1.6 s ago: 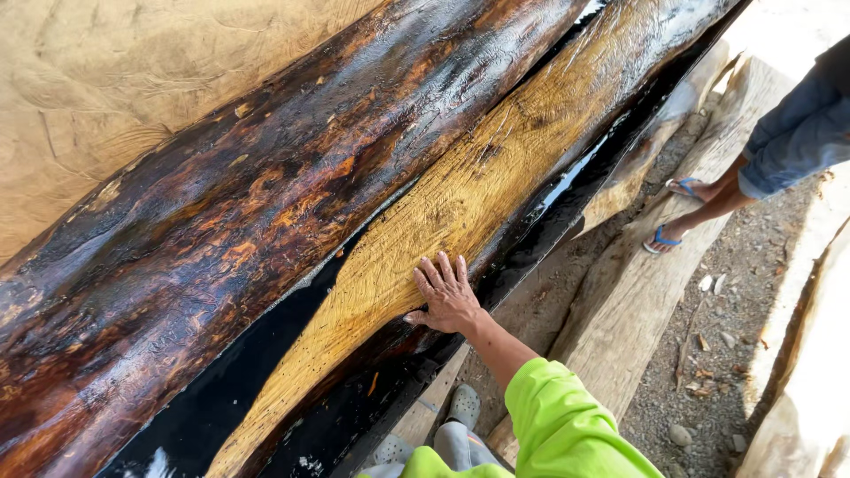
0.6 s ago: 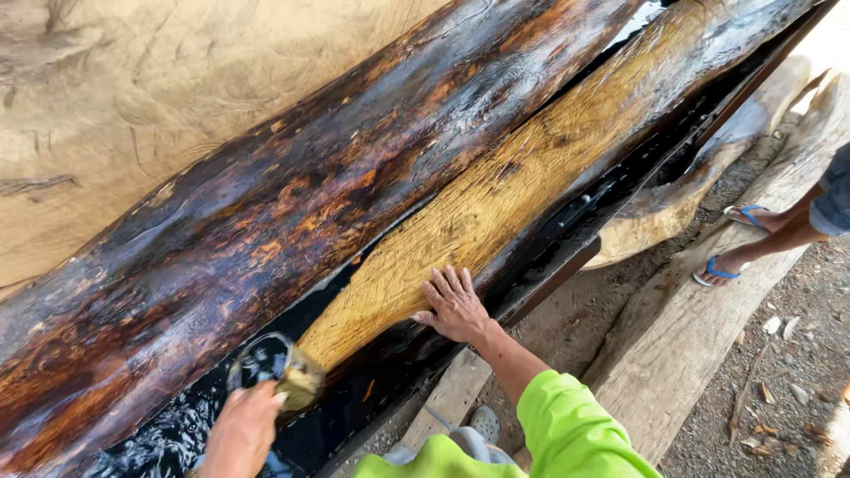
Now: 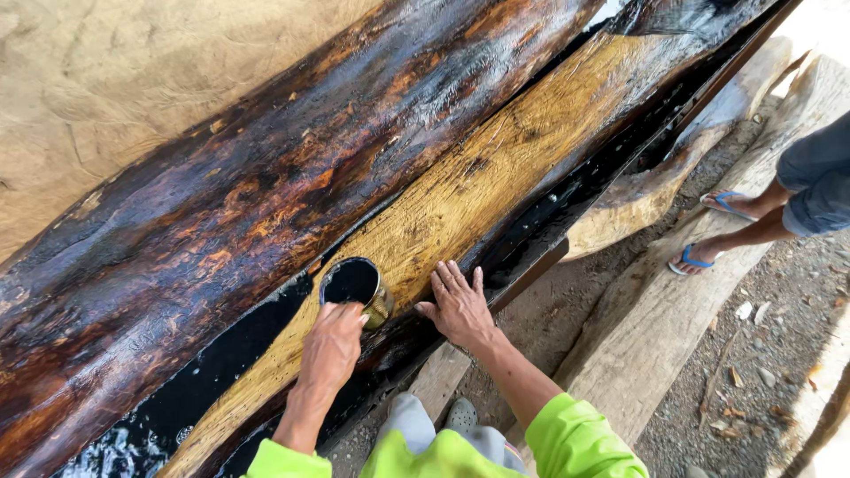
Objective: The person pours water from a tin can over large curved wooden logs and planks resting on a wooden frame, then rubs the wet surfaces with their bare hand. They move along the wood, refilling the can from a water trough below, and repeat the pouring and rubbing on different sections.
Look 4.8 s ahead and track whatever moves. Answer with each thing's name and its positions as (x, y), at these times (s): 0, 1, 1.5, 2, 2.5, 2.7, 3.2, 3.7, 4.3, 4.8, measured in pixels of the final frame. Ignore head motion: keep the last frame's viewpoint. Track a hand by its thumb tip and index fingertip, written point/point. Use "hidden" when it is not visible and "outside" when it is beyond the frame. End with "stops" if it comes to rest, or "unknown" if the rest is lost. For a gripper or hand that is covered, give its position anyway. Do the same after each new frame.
open tin can with yellowish label remnants: (356, 292) (363, 315) (434, 263) (461, 250) (422, 292) (444, 273) (460, 254) (477, 248) (489, 239) (529, 195)
left hand: (360, 320)/(359, 316) (370, 342)/(368, 335) (436, 289)/(428, 288) (457, 273)/(451, 270) (421, 309)/(415, 308) (441, 285)/(437, 283) (460, 269)/(450, 267) (479, 255)/(470, 252) (492, 246)/(481, 242) (530, 204)/(521, 197)
right hand: (418, 307)/(436, 271) (465, 272)/(464, 244) (484, 255)/(485, 216) (478, 247)/(479, 212) (451, 270)/(451, 218) (463, 258)/(458, 214) (487, 237)/(495, 189) (495, 229)/(498, 193) (497, 207)/(492, 186) (524, 189)/(528, 158)

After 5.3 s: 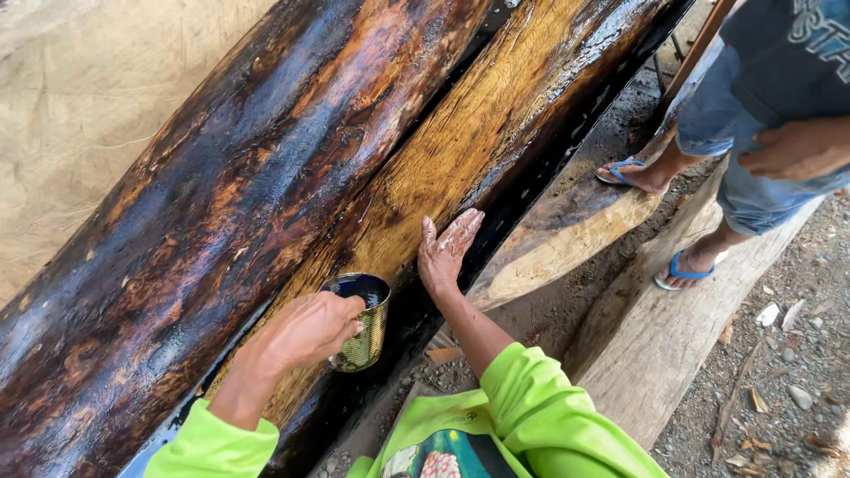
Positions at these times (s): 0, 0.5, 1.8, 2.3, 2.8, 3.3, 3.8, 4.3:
open tin can with yellowish label remnants: (357, 320) (401, 263) (380, 297) (454, 192) (431, 217) (463, 168) (386, 277) (427, 233)
left hand: (360, 327)/(344, 321) (399, 280)/(387, 274) (381, 299)/(374, 295) (451, 213)/(438, 209) (447, 213)/(433, 209) (466, 193)/(446, 191) (401, 279)/(388, 273) (425, 254)/(410, 249)
right hand: (425, 219)/(474, 206) (452, 175)/(506, 178) (443, 209)/(488, 199) (497, 149)/(537, 136) (504, 148)/(542, 146) (492, 160)/(531, 153) (456, 205)/(493, 201) (458, 196)/(504, 186)

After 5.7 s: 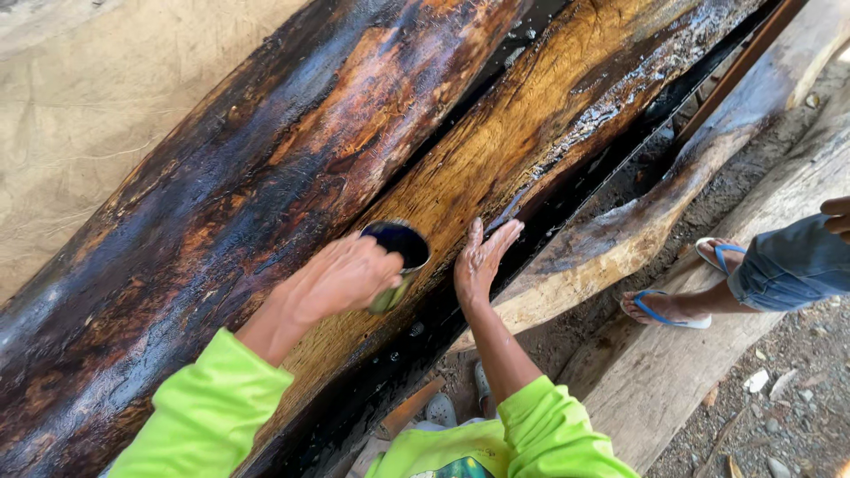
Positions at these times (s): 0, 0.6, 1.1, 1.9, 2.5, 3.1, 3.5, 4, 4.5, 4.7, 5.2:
open tin can with yellowish label remnants: (392, 262) (341, 355) (327, 367) (319, 379) (216, 423) outside outside outside outside outside outside
left hand: (399, 281)/(381, 279) (359, 336)/(352, 337) (338, 375)/(325, 370) (345, 358)/(335, 348) (207, 446)/(207, 442) outside outside outside outside outside outside
right hand: (478, 218)/(518, 217) (467, 264)/(453, 279) (447, 278)/(419, 271) (428, 272)/(430, 280) (357, 352)/(358, 314) (346, 378)/(334, 331) (332, 387)/(326, 340) (317, 395)/(308, 352) (299, 425)/(310, 362) stops

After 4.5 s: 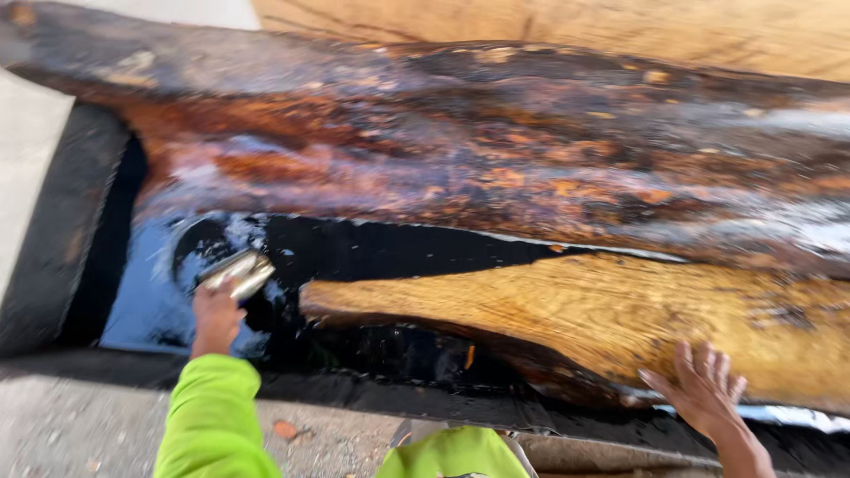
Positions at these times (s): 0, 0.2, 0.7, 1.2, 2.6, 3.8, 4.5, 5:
open tin can with yellowish label remnants: (239, 275) (237, 283) (252, 294) (346, 270) (755, 387) (753, 382) (771, 385) (783, 388)
left hand: (230, 275)/(222, 283) (239, 276)/(234, 284) (254, 292)/(237, 280) (340, 296)/(342, 275) (736, 406)/(749, 405) (755, 432)/(742, 336) (775, 421)/(768, 344) (790, 422)/(791, 352)
right hand: (637, 372)/(676, 333) (635, 374)/(679, 338) (627, 369)/(673, 333) (615, 358)/(663, 328) (706, 406)/(801, 366) (792, 425)/(761, 342) (791, 418)/(783, 355) (796, 406)/(790, 357)

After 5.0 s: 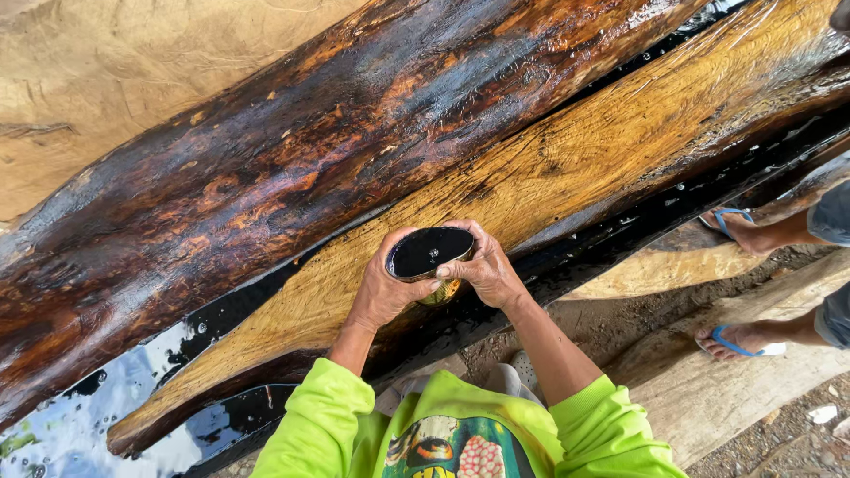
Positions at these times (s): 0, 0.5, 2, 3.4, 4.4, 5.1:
open tin can with yellowish label remnants: (432, 262) (429, 267) (491, 227) (402, 283) (446, 268) outside
left hand: (441, 285)/(421, 231) (443, 308)/(409, 233) (501, 261)/(477, 196) (417, 317)/(372, 256) (453, 305)/(425, 232) outside
right hand: (437, 270)/(442, 232) (436, 288)/(438, 233) (505, 252)/(528, 206) (449, 295)/(457, 239) outside outside

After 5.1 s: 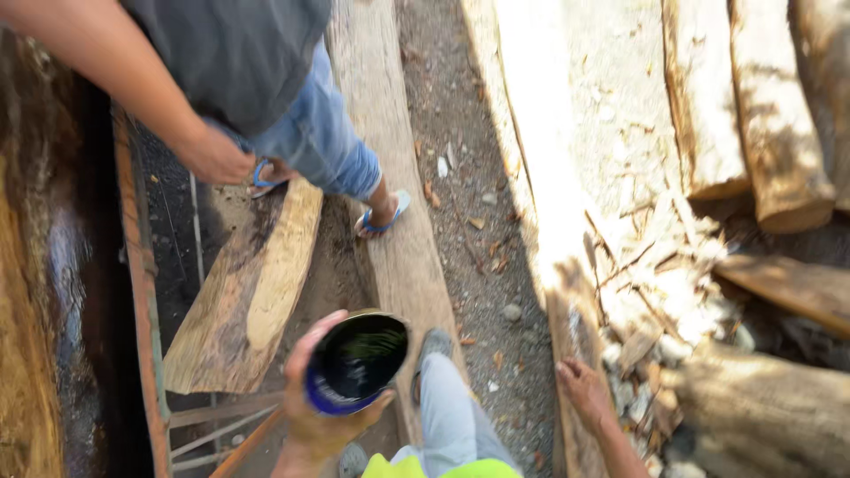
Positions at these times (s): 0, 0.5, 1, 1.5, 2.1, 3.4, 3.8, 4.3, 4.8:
open tin can with yellowish label remnants: (356, 362) (604, 146) outside outside outside outside outside outside outside
left hand: (390, 392)/(321, 331) (620, 203)/(577, 94) outside outside outside outside outside outside outside
right hand: (554, 360)/(557, 359) (536, 299)/(540, 304) (531, 148)/(536, 160) (499, 14)/(505, 28) outside outside outside outside outside

